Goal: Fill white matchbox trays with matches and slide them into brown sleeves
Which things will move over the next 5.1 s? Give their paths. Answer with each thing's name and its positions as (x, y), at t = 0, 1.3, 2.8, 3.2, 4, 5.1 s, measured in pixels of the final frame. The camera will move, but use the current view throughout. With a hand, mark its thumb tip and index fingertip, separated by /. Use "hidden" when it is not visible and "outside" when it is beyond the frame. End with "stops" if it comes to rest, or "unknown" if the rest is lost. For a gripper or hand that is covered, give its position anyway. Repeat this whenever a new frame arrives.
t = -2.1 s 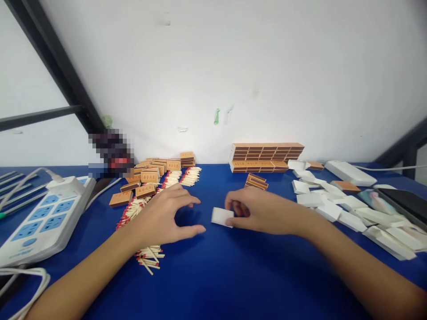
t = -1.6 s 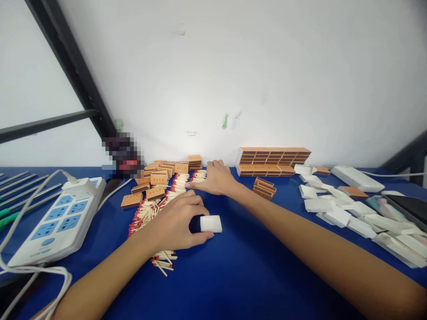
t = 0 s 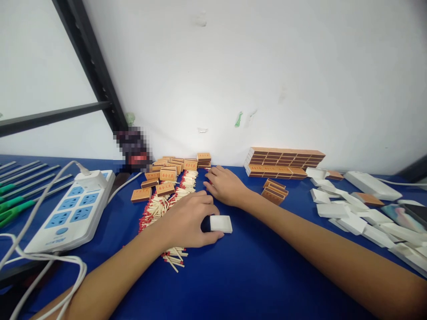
white matchbox tray: (221, 224) (221, 217) (241, 241) (240, 236) (235, 227) (232, 222)
small bunch of red-tipped matches: hidden (218, 186) (231, 191) stops
red-tipped match: hidden hidden (229, 206) (230, 210) (233, 233) hidden
left hand: (222, 235)/(219, 221) (222, 226)/(221, 215) (236, 258)/(232, 239) (226, 248)/(222, 234) (224, 236)/(220, 225) (223, 230)/(215, 221)
right hand: (205, 182)/(207, 180) (229, 172)/(224, 176) (237, 206)/(236, 211) (236, 207)/(239, 211) (227, 203)/(232, 206) (240, 204)/(242, 206)

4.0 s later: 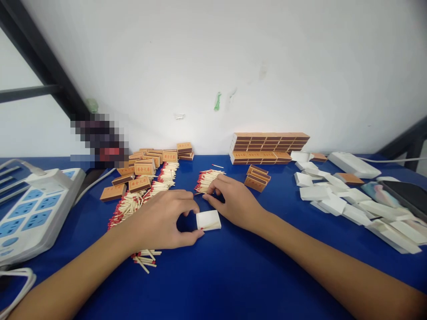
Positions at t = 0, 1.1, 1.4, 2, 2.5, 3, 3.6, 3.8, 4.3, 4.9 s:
white matchbox tray: (208, 220) (206, 214) (206, 217) (206, 213) (204, 211) (204, 210) (204, 224) (203, 222) (202, 217) (204, 216)
left hand: (200, 230)/(196, 219) (199, 224)/(192, 215) (199, 226)/(192, 216) (198, 220)/(194, 210) (194, 217)/(193, 206) (195, 217)/(193, 207) (193, 234)/(186, 225) (193, 232)/(189, 221) (194, 225)/(190, 217) (194, 225)/(190, 216)
right hand: (207, 195)/(212, 198) (218, 195)/(221, 197) (219, 196)/(221, 200) (222, 191)/(224, 195) (221, 199)/(223, 200) (220, 194)/(221, 200) (195, 202)/(208, 204) (206, 201)/(212, 206) (207, 210)/(211, 214) (216, 199)/(217, 201)

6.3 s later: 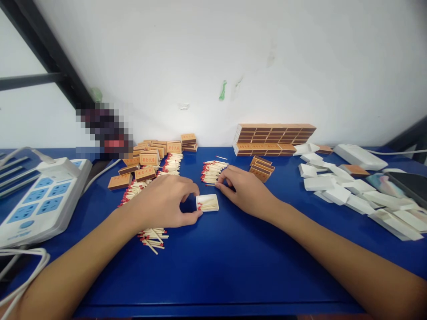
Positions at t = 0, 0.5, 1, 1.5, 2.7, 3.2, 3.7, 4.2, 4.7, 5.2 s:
right hand: (218, 184)/(221, 187) (219, 185)/(220, 186) (221, 183)/(223, 186) (215, 186)/(214, 188) (217, 185)/(218, 188) (225, 188)/(212, 186) (225, 190)/(226, 194) (228, 190)/(232, 195) (225, 191)/(231, 195) (216, 188)/(216, 191)

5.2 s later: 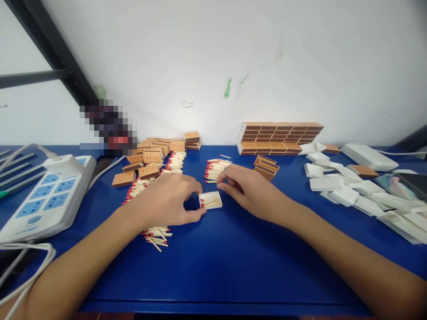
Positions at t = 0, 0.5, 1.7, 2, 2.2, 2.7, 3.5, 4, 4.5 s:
right hand: (219, 187)/(219, 189) (216, 183)/(215, 185) (216, 180)/(217, 181) (217, 181)/(221, 182) (221, 181)/(224, 184) (221, 184)/(223, 185) (218, 183)/(213, 182) (220, 182)/(223, 185) (221, 181)/(220, 182)

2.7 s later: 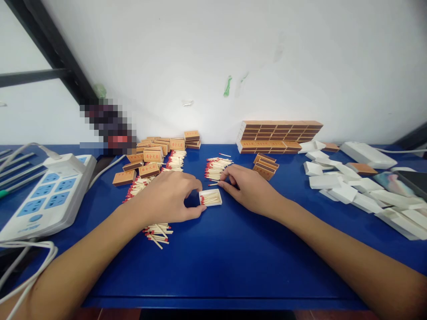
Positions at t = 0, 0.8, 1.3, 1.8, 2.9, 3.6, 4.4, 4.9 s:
right hand: (221, 183)/(224, 184) (218, 182)/(213, 181) (221, 181)/(223, 184) (221, 180)/(221, 181) (220, 184)/(218, 185) (218, 180)/(221, 182) (218, 179)/(221, 182) (216, 181)/(218, 184)

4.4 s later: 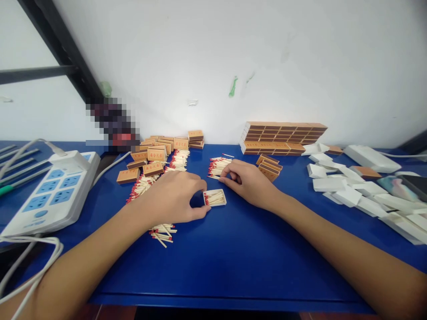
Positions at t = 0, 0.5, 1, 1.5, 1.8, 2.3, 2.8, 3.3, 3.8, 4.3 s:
right hand: (221, 178)/(225, 181) (219, 180)/(222, 183) (222, 179)/(225, 182) (225, 177)/(227, 181) (222, 192)/(222, 197) (221, 198)/(222, 199) (225, 179)/(223, 178) (224, 181)/(224, 183) (224, 180)/(227, 183) (226, 179)/(224, 179)

